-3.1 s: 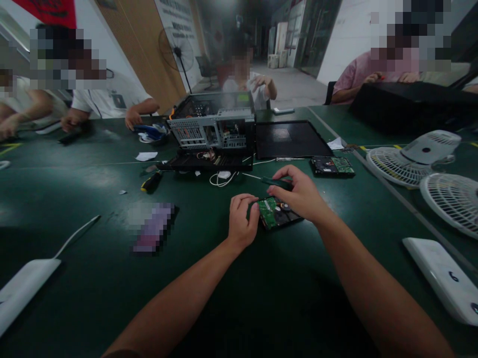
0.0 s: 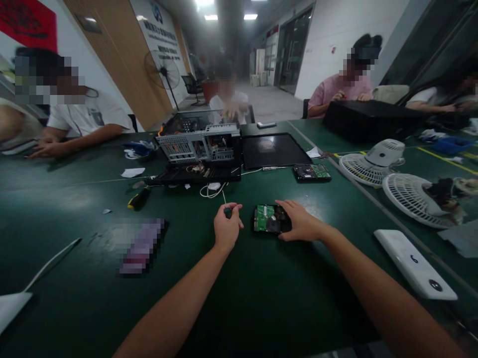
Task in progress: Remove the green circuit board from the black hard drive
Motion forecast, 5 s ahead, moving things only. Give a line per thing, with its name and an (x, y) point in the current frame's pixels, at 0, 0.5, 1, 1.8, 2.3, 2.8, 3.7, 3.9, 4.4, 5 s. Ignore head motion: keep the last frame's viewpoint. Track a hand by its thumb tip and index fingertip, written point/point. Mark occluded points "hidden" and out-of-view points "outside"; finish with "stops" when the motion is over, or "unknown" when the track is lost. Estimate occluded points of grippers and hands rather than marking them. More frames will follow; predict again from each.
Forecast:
black hard drive: (272, 219) (284, 203) (273, 209) (305, 202) (361, 200) (362, 198) (297, 215) (286, 216) (260, 226) (260, 226)
green circuit board: (264, 217) (279, 195) (268, 195) (298, 189) (352, 187) (349, 187) (318, 200) stops
dark green-handled screwdriver: (227, 208) (257, 211) (247, 206) (239, 200) (243, 202) (244, 202) (252, 204) (250, 204) (236, 201) (236, 200)
left hand: (238, 206)/(237, 203) (267, 208)/(266, 206) (263, 204)/(261, 202) (248, 196)/(250, 196) (252, 199)/(254, 200) (252, 199)/(255, 200) (260, 204)/(261, 198) (258, 202)/(257, 198) (247, 199)/(247, 197) (246, 198)/(247, 198)
right hand: (282, 235)/(274, 201) (282, 216)/(299, 190) (292, 204)/(288, 199) (318, 192)/(299, 193) (367, 186)/(358, 189) (360, 187)/(355, 187) (304, 204)/(301, 204) (293, 207)/(292, 206) (296, 212)/(288, 205) (326, 201)/(313, 191)

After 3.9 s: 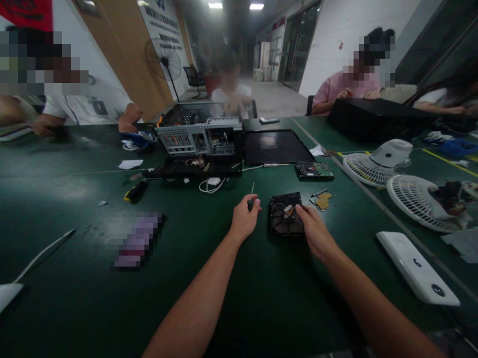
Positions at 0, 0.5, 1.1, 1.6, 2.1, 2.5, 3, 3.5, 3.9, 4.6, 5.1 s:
black hard drive: (287, 215) (259, 224) stops
green circuit board: (320, 200) (320, 200) (322, 199) (320, 175) (303, 180) (311, 192) (340, 168) (324, 173) (313, 178) (326, 191) (343, 190)
dark green-handled screwdriver: (250, 201) (236, 198) stops
left hand: (259, 199)/(258, 195) (248, 196)/(248, 194) stops
right hand: (295, 206)/(294, 204) (297, 211)/(290, 204) (328, 201)/(315, 190) (327, 179)/(325, 174) (308, 179)/(305, 177) (315, 186)/(309, 185) (340, 171)/(339, 163) unknown

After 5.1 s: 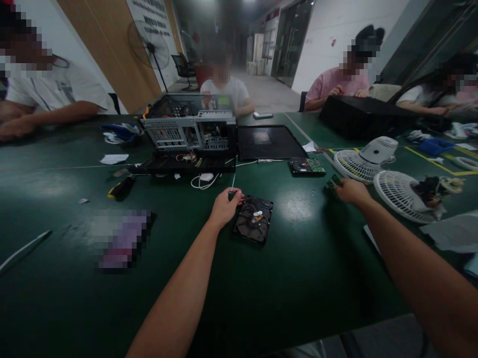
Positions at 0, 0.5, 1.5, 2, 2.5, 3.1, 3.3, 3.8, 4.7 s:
green circuit board: (334, 185) (304, 189) (285, 191) (279, 193) (280, 192) (283, 194) (283, 195) (285, 189) (265, 212)
dark green-handled screwdriver: (232, 192) (232, 192) (234, 194) (234, 194) (217, 220) (226, 225) (226, 216) (270, 241) hidden
left hand: (242, 191)/(241, 192) (242, 191)/(242, 192) (243, 197)/(245, 194) (243, 195)/(245, 194) (226, 217)/(225, 214) (236, 222)/(230, 213) (236, 212)/(232, 206) (280, 233)/(282, 231) (360, 305)/(345, 305)
right hand: (335, 188)/(337, 191) (307, 186)/(309, 188) (282, 198)/(282, 191) (278, 197)/(276, 195) (277, 198)/(277, 196) (280, 199)/(281, 198) (281, 202)/(282, 201) (282, 199)/(284, 196) (272, 205)/(274, 198)

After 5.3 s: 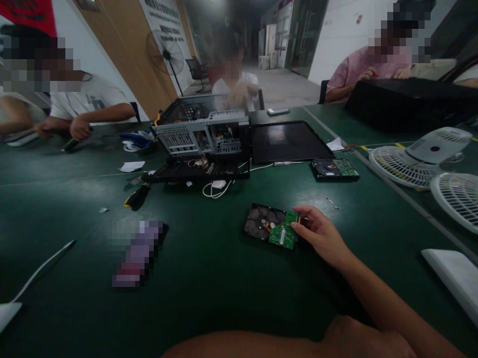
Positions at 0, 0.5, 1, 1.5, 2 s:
right hand: (293, 222)/(293, 208) (291, 228)/(292, 208) (289, 229)/(290, 210) (287, 231)/(291, 209) (286, 232)/(290, 210)

